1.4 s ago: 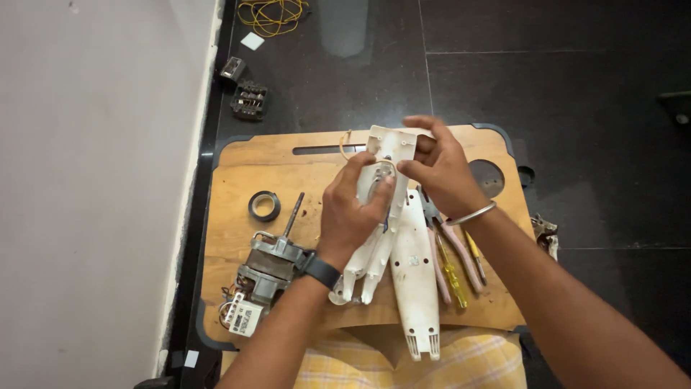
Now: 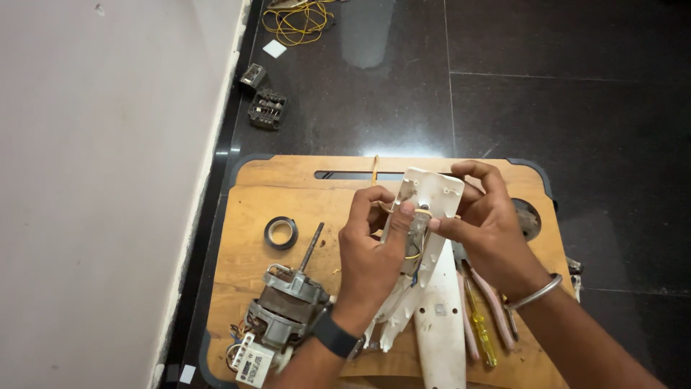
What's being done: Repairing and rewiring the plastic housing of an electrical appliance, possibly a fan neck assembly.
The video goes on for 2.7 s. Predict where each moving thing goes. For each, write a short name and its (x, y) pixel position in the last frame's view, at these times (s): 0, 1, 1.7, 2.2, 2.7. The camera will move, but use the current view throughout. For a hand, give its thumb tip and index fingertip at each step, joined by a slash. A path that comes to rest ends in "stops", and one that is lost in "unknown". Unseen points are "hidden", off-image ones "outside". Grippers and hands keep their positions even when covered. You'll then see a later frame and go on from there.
left hand: (412, 207)/(399, 200) (394, 203)/(382, 184) (398, 206)/(384, 183) (398, 203)/(384, 178) (411, 214)/(394, 193)
right hand: (432, 223)/(451, 169) (416, 225)/(423, 214) stops

